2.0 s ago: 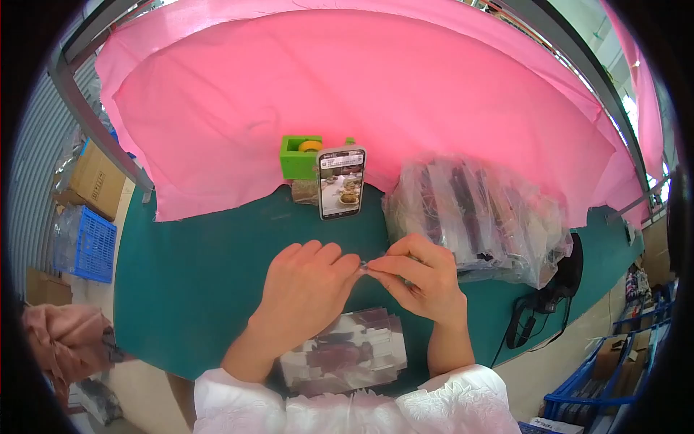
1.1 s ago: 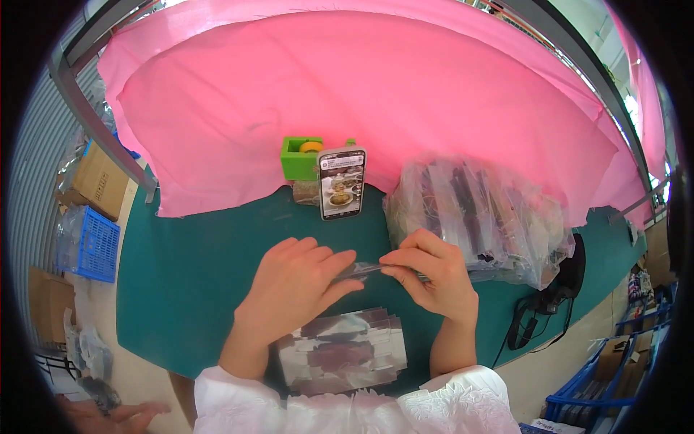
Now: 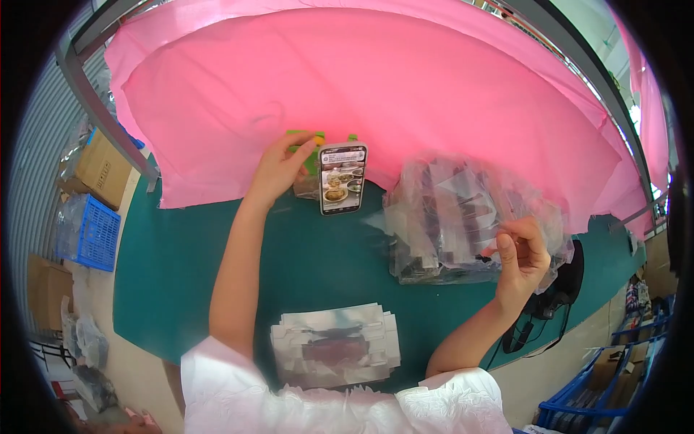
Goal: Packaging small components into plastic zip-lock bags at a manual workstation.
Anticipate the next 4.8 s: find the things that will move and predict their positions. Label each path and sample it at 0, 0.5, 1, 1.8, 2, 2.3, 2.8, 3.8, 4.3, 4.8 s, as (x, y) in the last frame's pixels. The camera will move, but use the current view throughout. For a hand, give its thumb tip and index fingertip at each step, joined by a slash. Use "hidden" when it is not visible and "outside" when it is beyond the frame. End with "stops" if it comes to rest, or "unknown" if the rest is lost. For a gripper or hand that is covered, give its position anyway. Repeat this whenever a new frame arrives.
clear plastic packaging sleeve: (439, 226) (459, 225) (432, 229) (325, 253) (337, 277) (351, 290) (267, 280) stops
left hand: (311, 144)/(313, 136) (321, 143)/(324, 143) (314, 142)/(315, 134) (292, 240)/(309, 227) (320, 266)/(338, 256) (340, 276)/(362, 253) (364, 286)/(370, 235) (357, 280)/(348, 258) (358, 283)/(346, 272) (361, 288)/(351, 266)
right hand: (500, 232)/(500, 225) (513, 232)/(513, 224) (507, 231)/(507, 222) (366, 263)/(365, 235) (357, 275)/(356, 254) (373, 288)/(376, 277) (374, 280)/(371, 250) (369, 276)/(362, 255) (366, 278)/(366, 263) (371, 281)/(372, 265)

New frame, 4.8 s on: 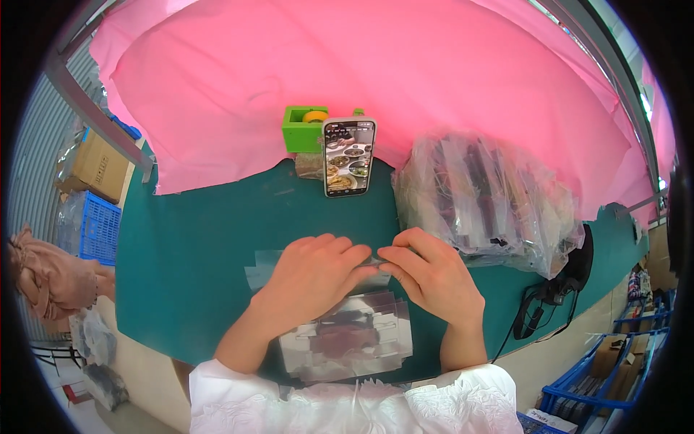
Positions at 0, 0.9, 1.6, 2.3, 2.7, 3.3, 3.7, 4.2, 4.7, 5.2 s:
clear plastic packaging sleeve: (267, 273) (381, 271) (378, 272) (371, 269) (369, 268) (363, 272) (366, 270) (372, 258) (370, 260) (380, 270)
left hand: (372, 277)/(361, 253) (373, 277)/(365, 259) (364, 276)/(352, 259) (366, 273)/(358, 261) (361, 271)/(356, 257) (345, 275)/(341, 265) (334, 278)/(329, 264) (310, 275)/(321, 251) (351, 282)/(375, 255) (373, 272)/(391, 229)
right hand: (383, 270)/(384, 253) (411, 264)/(413, 252) (422, 260)/(426, 249) (430, 256)/(431, 245) (443, 254)/(445, 244) (434, 255)/(436, 245) (440, 251)/(442, 241) (442, 247)/(439, 235) (378, 285)/(377, 239) (391, 275)/(403, 251)

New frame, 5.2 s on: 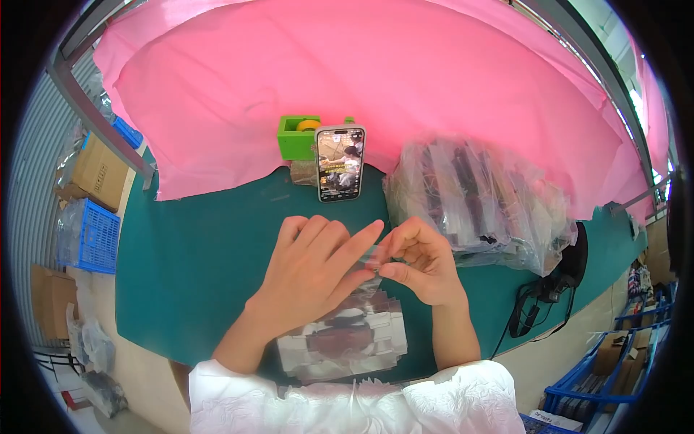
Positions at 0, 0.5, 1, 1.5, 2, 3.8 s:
clear plastic packaging sleeve: (369, 266) (360, 271) (356, 275) (351, 272) (337, 265) (254, 284)
left hand: (363, 268)/(378, 226) (357, 262)/(362, 223) (349, 272)/(342, 258) (335, 270)/(328, 264) (315, 253)/(328, 212) (360, 286)/(367, 249)
right hand: (379, 271)/(390, 247) (368, 258)/(365, 242) (372, 257)/(371, 251) (385, 247)/(383, 243) (395, 248)/(389, 239) (368, 280)/(370, 261)

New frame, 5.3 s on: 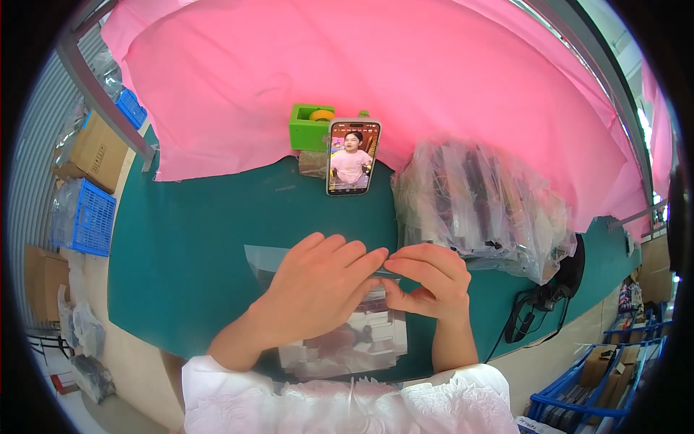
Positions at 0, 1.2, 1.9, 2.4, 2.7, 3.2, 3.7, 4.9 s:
clear plastic packaging sleeve: (269, 265) (371, 275) (372, 272) (370, 270) (370, 270) (369, 275) (369, 284) (367, 271)
left hand: (370, 280)/(386, 251) (369, 289)/(376, 238) (372, 281)/(373, 242) (370, 279)/(367, 250) (369, 278)/(365, 255) (365, 280)/(358, 256) (362, 275)/(353, 260) (341, 275)/(339, 263)
right hand: (385, 273)/(391, 262) (397, 274)/(404, 249) (379, 277)/(383, 255) (379, 273)/(383, 257) (379, 273)/(382, 259) (385, 273)/(388, 258) (400, 266)/(405, 252) (422, 260)/(429, 247)

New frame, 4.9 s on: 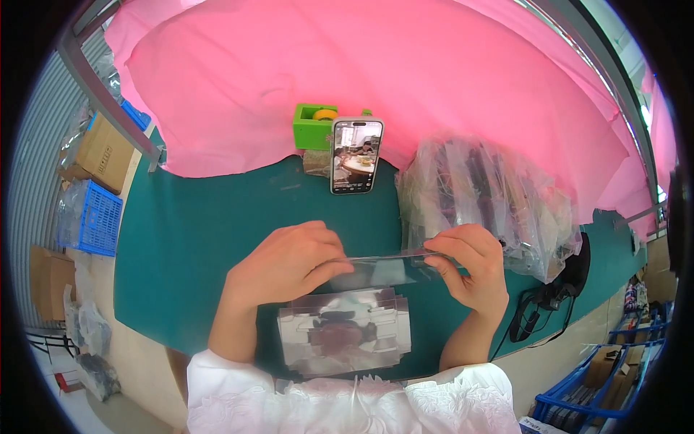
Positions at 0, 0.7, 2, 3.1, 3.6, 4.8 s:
clear plastic packaging sleeve: (371, 269) (363, 264) (273, 237) (260, 258) stops
left hand: (345, 273)/(344, 261) (316, 260)/(321, 246) (285, 277)/(284, 276) (350, 374)/(375, 342) (325, 356)/(331, 334) (355, 310)/(359, 267)
right hand: (426, 258)/(433, 245) (409, 271)/(414, 241) (354, 262)/(354, 248) (365, 211)/(382, 163) (374, 252)/(361, 226) (367, 304)/(360, 277)

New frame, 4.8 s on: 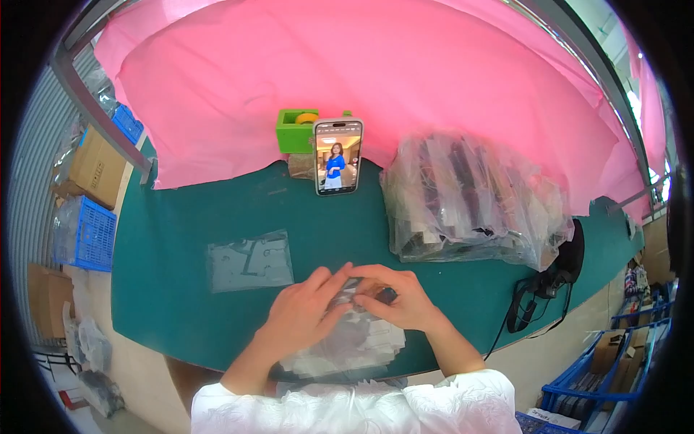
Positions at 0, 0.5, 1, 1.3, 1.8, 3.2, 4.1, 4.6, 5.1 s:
clear plastic packaging sleeve: (347, 315) (352, 334) (348, 333) (348, 332) (347, 329) (345, 308) (339, 270) (347, 271) (349, 283)
left hand: (347, 306)/(348, 263) (353, 314)/(365, 280) (354, 315)/(359, 301) (350, 316)/(349, 311) (334, 319)/(334, 314) (353, 304)/(373, 275) (342, 271)/(349, 216) (342, 273)/(345, 227) (335, 283)/(342, 250)
right hand: (358, 299)/(350, 272) (369, 307)/(364, 290) (367, 309)/(367, 300) (368, 306)/(366, 298) (372, 300)/(372, 297) (361, 303)/(351, 283) (363, 268)/(377, 257) (362, 266)/(354, 245) (360, 270)/(357, 265)

